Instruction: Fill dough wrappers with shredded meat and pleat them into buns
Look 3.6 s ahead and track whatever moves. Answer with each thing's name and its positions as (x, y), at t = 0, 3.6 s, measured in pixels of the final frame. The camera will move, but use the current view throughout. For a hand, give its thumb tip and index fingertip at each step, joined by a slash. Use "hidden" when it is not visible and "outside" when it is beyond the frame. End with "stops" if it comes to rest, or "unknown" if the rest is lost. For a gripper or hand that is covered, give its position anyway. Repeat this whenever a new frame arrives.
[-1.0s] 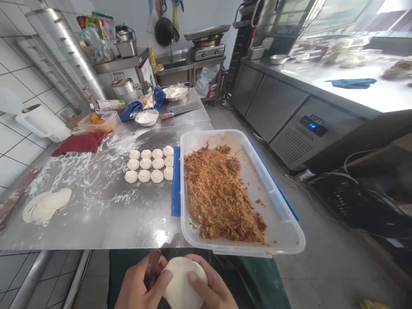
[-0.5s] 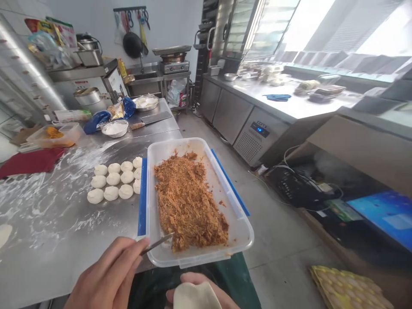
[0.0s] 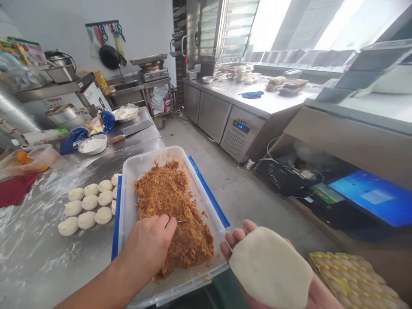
metal filling spatula: (180, 221) (168, 241)
left hand: (160, 230)/(172, 229) (142, 255)/(161, 241)

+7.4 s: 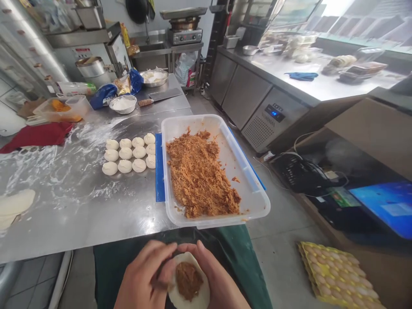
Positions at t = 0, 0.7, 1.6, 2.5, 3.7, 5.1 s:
metal filling spatula: (161, 284) (174, 280) (188, 299) (196, 295) (195, 289) (199, 290)
round dough wrapper: (188, 282) (189, 270) (191, 277) (193, 270) (194, 263) (193, 261)
left hand: (176, 264)/(180, 252) (176, 260)/(188, 249) (174, 271)/(188, 269) (176, 263)/(189, 257) (176, 259)/(190, 247) (180, 261)/(192, 253)
right hand: (201, 240)/(182, 246) (184, 261)/(177, 258) (185, 268)/(182, 275) (184, 261)/(182, 266) (189, 253)/(182, 255) (188, 253)/(184, 257)

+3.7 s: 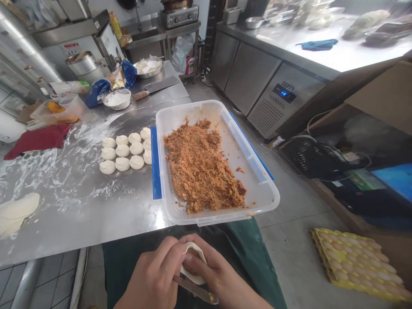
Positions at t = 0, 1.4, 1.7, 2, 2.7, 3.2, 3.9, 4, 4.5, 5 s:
metal filling spatula: (196, 290) (199, 292) (201, 291) (203, 292) (203, 289) (196, 292) (192, 292) (197, 290) (191, 293) (185, 296)
right hand: (186, 253)/(181, 255) (186, 253)/(182, 256) (186, 251)/(182, 254) (187, 251)/(183, 256) (195, 229)/(184, 256) (192, 227)/(183, 253) (193, 226)/(181, 251) (191, 227)/(178, 251) stops

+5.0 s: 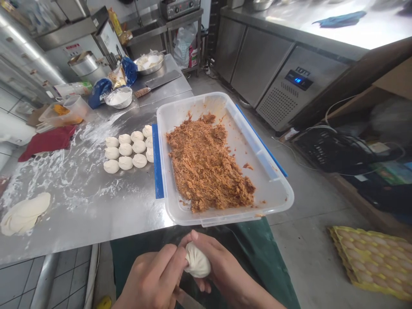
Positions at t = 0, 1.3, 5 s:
round dough wrapper: (197, 261) (196, 262) (156, 170)
round dough wrapper: (34, 205) (34, 205) outside
left hand: (175, 264)/(189, 250) (174, 276)/(192, 260) (20, 200)/(14, 202)

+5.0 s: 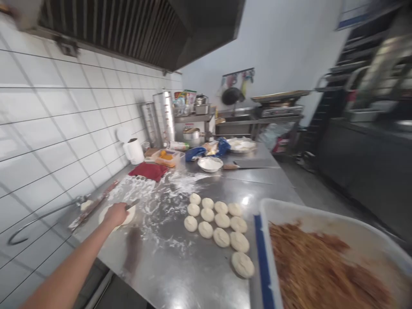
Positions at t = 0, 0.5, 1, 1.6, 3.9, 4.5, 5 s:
round dough wrapper: (127, 214) (211, 272) hidden hidden hidden hidden hidden

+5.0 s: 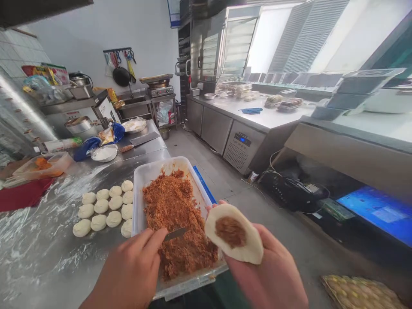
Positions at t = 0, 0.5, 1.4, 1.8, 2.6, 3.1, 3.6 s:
metal filling spatula: (174, 234) (184, 249) (190, 243) (186, 256) hidden hidden hidden
round dough wrapper: (234, 233) (228, 224) (230, 225) (230, 223) (203, 233) stops
left hand: (151, 246)/(167, 232) (170, 257)/(177, 258) (173, 248)/(183, 248) (179, 253)/(185, 266) unknown
right hand: (235, 220)/(228, 207) (238, 205)/(219, 199) (241, 205)/(221, 201) (244, 204)/(224, 201) (216, 212)/(202, 208) (216, 208)/(199, 206) (218, 210)/(205, 205)

